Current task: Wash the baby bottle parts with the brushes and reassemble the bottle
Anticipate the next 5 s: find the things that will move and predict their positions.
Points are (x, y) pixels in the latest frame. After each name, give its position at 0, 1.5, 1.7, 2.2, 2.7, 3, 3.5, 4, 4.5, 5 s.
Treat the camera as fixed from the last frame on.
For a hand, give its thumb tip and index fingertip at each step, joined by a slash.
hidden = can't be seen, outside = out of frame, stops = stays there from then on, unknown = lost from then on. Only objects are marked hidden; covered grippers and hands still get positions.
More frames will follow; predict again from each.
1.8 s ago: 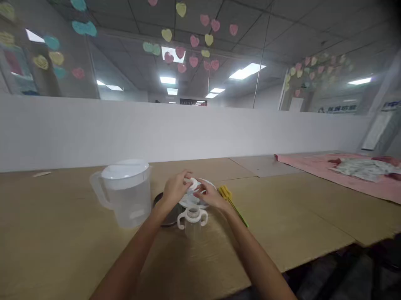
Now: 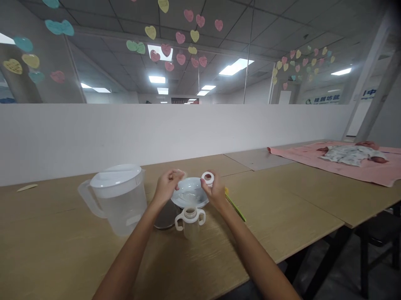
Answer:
translucent lidded pitcher: (120, 199) hidden (147, 175) (154, 182) (154, 184) (149, 183) (154, 193) (137, 189) (126, 190) (125, 194)
white screw collar ring: (207, 178) (197, 192) stops
right hand: (201, 180)/(204, 172) (237, 176)/(234, 177) (233, 180)/(230, 181) (224, 186)/(225, 193) stops

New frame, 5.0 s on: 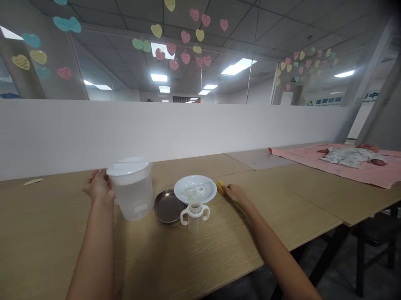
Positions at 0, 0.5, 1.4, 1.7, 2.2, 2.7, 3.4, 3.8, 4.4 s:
yellow sponge brush with green handle: (224, 193) (230, 195) (228, 174) (229, 174) (228, 173) (216, 171) (214, 172) (213, 177) (216, 181)
clear plastic bottle cap: (190, 193) (190, 193) (190, 193) (190, 192) (191, 191) (189, 167) (186, 164) stops
left hand: (108, 168)/(100, 174) (129, 153)/(128, 148) (189, 192)/(188, 196) (192, 194)/(190, 197) (197, 189)/(190, 198) (193, 168)/(190, 166) (188, 166)/(191, 164) (186, 164)/(189, 161) (185, 162)/(184, 161)
right hand: (223, 185)/(227, 191) (230, 198)/(234, 201) (227, 181)/(227, 184) (228, 181)/(228, 183) (228, 180)/(227, 183) (216, 182)/(214, 182) (213, 184)/(209, 177) (213, 186)/(210, 182) (216, 187)/(212, 185)

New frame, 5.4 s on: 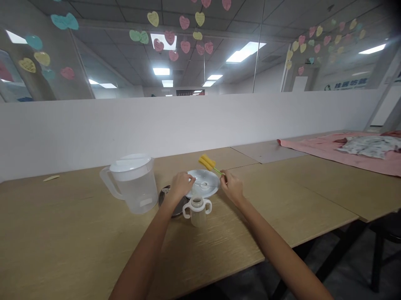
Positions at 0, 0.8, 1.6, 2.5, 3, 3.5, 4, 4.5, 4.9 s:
yellow sponge brush with green handle: (216, 170) (214, 172) (210, 178) (210, 177) (210, 177) (212, 174) (212, 175) (208, 184) (216, 178)
clear silicone nipple: hidden hidden hidden (195, 185) (195, 185) (193, 181) (190, 176) (174, 197) (173, 204)
thin straw with white weight: hidden hidden (196, 168) (166, 205) stops
left hand: (193, 178)/(193, 181) (201, 187)/(198, 183) (201, 171)/(195, 162) (174, 201)/(173, 187) (172, 196)/(173, 189) (197, 192)/(198, 188) (187, 175)/(186, 170) (173, 199)/(173, 197) (181, 197)/(182, 188)
right hand: (223, 177)/(221, 173) (222, 178)/(219, 175) (218, 183)/(214, 181) (219, 181)/(216, 180) (219, 182)/(216, 181) (221, 179)/(217, 179) (221, 180)/(217, 180) (220, 184)/(214, 182) (228, 181)/(222, 177)

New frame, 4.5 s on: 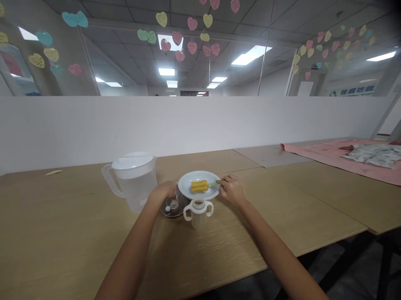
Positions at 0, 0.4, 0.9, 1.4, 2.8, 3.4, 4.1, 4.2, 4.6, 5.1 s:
yellow sponge brush with green handle: (210, 185) (218, 180) (213, 182) (216, 178) (216, 174) (216, 174) (220, 167) (225, 165) (225, 162) (216, 177)
clear baby bottle with white handles: (199, 213) (199, 213) (199, 213) (199, 213) (199, 213) (199, 213) (205, 216) (210, 206) (197, 174) (180, 175)
white screw collar ring: (206, 187) (206, 187) (203, 190) (199, 192) (172, 201) (174, 202) (176, 205) (176, 206) stops
left hand: (174, 199)/(174, 197) (182, 197)/(183, 189) (188, 192)/(190, 188) (204, 193)/(201, 197) (178, 197)/(171, 198) (173, 199)/(174, 198) (207, 224)/(212, 204) (214, 213)/(215, 193) (203, 176)/(195, 163) (193, 175)/(197, 165)
right hand: (222, 185)/(216, 183) (230, 183)/(224, 179) (222, 185)/(217, 183) (229, 182)/(221, 178) (228, 183)/(221, 178) (228, 183)/(222, 178) (229, 178)/(224, 171) (232, 176)/(228, 168) (232, 172)/(230, 171) (230, 176)/(233, 188)

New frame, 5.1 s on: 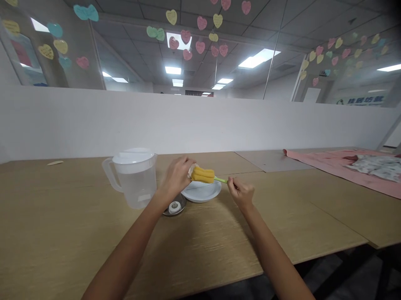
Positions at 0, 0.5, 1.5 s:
yellow sponge brush with green handle: (216, 178) (221, 177) (233, 177)
clear baby bottle with white handles: (180, 173) (181, 172) (189, 174)
right hand: (230, 178)/(232, 190) (237, 177)/(236, 187) (240, 183)/(241, 188)

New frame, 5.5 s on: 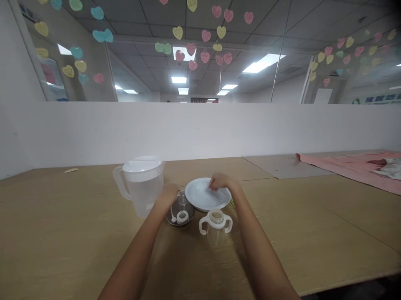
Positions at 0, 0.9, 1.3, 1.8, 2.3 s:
clear silicone nipple: (177, 197) (203, 172) stops
thin wire straw brush: (211, 188) (229, 141) (216, 147) (212, 151) (212, 159)
left hand: (180, 197)/(180, 198) (202, 175)/(205, 173) stops
right hand: (215, 190)/(210, 191) (220, 139)/(214, 150) (209, 146)/(209, 160) (204, 152)/(207, 168) (202, 158)/(205, 174)

